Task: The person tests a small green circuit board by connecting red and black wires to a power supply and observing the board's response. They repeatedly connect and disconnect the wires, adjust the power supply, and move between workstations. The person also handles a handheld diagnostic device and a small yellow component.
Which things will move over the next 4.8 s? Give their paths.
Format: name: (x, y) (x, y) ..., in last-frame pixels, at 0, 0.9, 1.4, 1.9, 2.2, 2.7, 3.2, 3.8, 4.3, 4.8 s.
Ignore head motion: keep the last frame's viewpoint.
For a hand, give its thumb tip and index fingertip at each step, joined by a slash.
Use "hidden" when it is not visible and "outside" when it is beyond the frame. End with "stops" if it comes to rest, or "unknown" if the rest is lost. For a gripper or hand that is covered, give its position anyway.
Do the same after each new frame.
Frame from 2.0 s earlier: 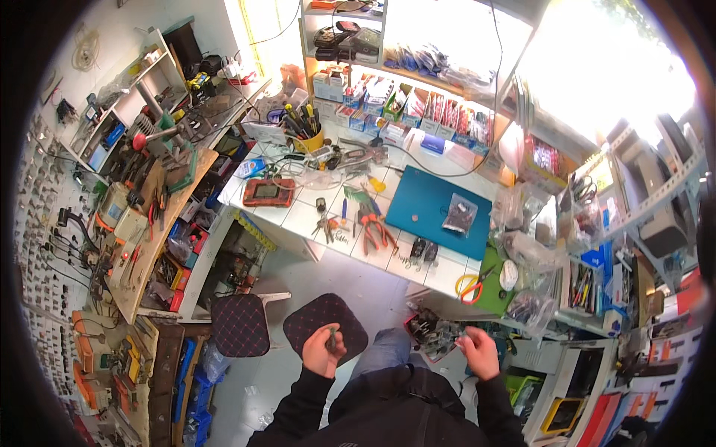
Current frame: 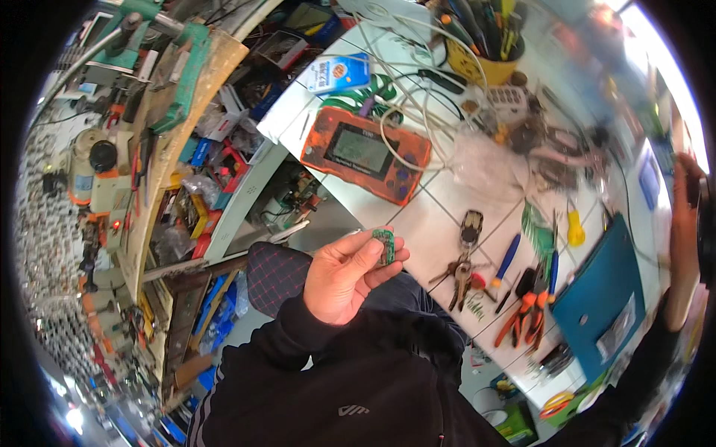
small green circuit board: (384, 247) (329, 274) (343, 269) (351, 277) (343, 273) (342, 276) (340, 270) (325, 127) stops
small cylindrical battery: hidden (371, 291) (380, 286) (340, 291) (337, 289) (335, 293) hidden hidden hidden hidden
left hand: (369, 243)/(386, 228) (311, 272)/(332, 264) (327, 266)/(346, 265) (335, 276)/(352, 275) (332, 278)/(348, 271) (332, 283)/(347, 274) (326, 272)/(338, 262) (322, 119)/(324, 122) stops
right hand: (679, 172)/(678, 163) (363, 298)/(359, 278) (381, 297)/(371, 275) (358, 295)/(348, 285) (365, 288)/(343, 281) (352, 292)/(333, 283) (367, 282)/(370, 264) (404, 326)/(400, 316) (388, 325)/(388, 314) (380, 249)/(407, 230)

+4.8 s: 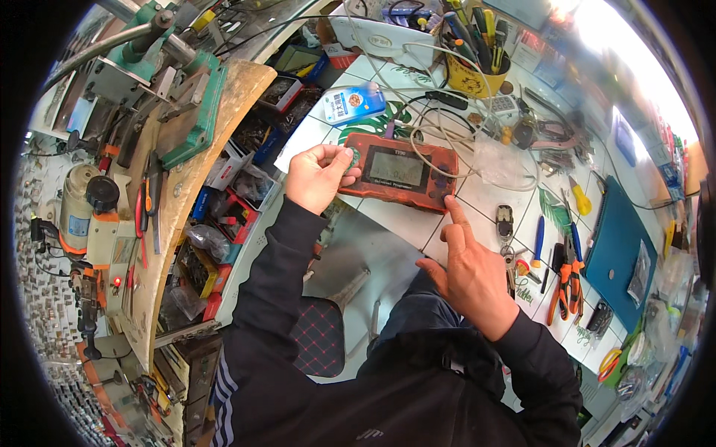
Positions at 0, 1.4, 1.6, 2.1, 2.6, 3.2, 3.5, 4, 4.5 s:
small green circuit board: (352, 159) (354, 158) (354, 158) (354, 157) (354, 156) (343, 156) (343, 156) (467, 280) (501, 283)
left hand: (349, 149)/(349, 155) (349, 149)/(350, 156) (350, 148)/(351, 156) (349, 147)/(351, 155) (349, 147)/(351, 153) (355, 157)/(350, 154) (354, 154)/(350, 152) (456, 284)/(460, 275) (483, 278)/(496, 282)
right hand: (428, 262)/(451, 236) (395, 322)/(417, 286) (412, 351)/(423, 326) (404, 359)/(413, 338) unknown

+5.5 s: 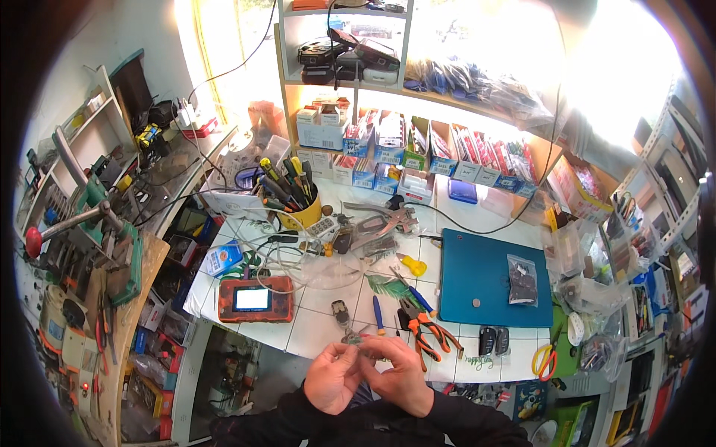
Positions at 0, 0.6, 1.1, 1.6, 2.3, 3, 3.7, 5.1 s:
small green circuit board: (355, 342) (316, 321) (307, 328) (306, 330) (306, 328) (306, 332) (304, 333) (315, 329)
yellow-green battery blister pack: hidden hidden hidden hidden hidden hidden (424, 142) (397, 206)
left hand: (349, 346)/(351, 347) (311, 321)/(314, 322) (308, 330)/(305, 327) (307, 331)/(304, 327) (307, 330)/(304, 327) (306, 333)/(302, 331) (303, 333)/(299, 332) (305, 325)/(311, 315)
right hand: (361, 361)/(364, 345) (419, 272)/(419, 266) (429, 126)/(431, 123) (431, 126)/(428, 123) (423, 141)/(425, 133) (431, 139)/(426, 134) (432, 135)/(428, 130) (424, 213)/(415, 227)

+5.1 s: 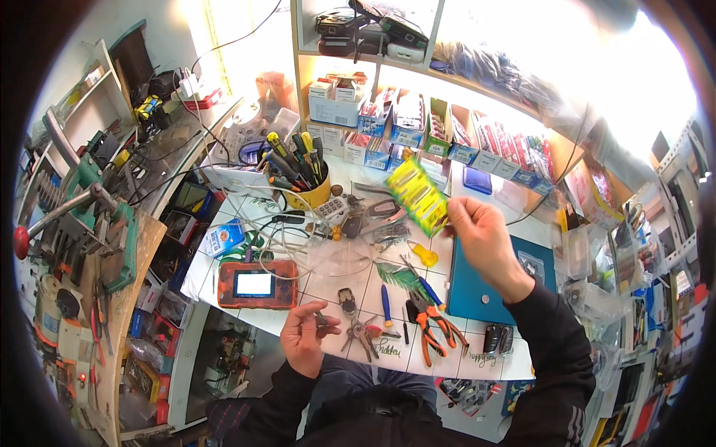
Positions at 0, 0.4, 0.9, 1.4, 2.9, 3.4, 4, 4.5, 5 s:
small green circuit board: (320, 320) (334, 343) hidden hidden (359, 372) hidden hidden hidden hidden
yellow-green battery blister pack: (418, 196) (373, 377) (387, 386) (392, 401) (386, 376) (392, 379) (387, 369) (389, 368) (380, 369)
left hand: (310, 315)/(317, 304) (355, 368)/(353, 346) (377, 390)/(375, 384) (392, 402)/(388, 399) (394, 381)/(369, 364) (387, 375)/(385, 360) (381, 364)/(384, 351) (374, 353)/(382, 349) (367, 363)/(374, 358)
right hand: (447, 206)/(435, 220) (393, 366)/(387, 380) (389, 395)/(390, 382) (400, 394)/(400, 397) (393, 387)/(393, 378) (394, 386)/(398, 378) (391, 380)/(392, 374) (392, 377)/(391, 369) (390, 387)/(391, 374)

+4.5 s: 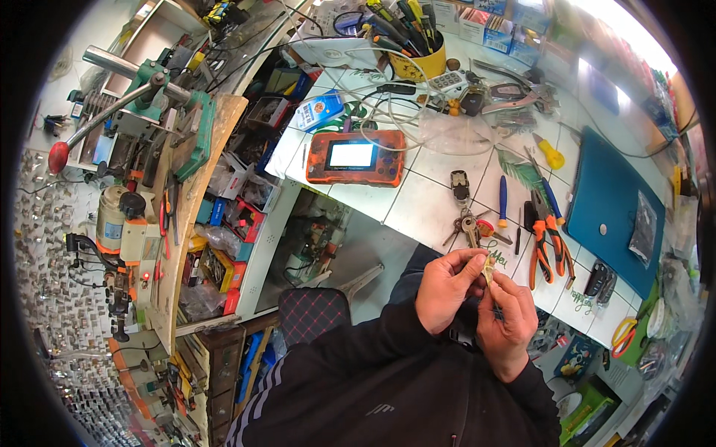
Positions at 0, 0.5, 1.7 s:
yellow-green battery blister pack: (490, 279) (481, 278) (497, 294)
left hand: (479, 257)/(487, 254) (468, 267)/(477, 263) (470, 293)/(476, 280)
right hand: (491, 292)/(494, 282) (485, 304)/(493, 288) (498, 309)/(504, 304)

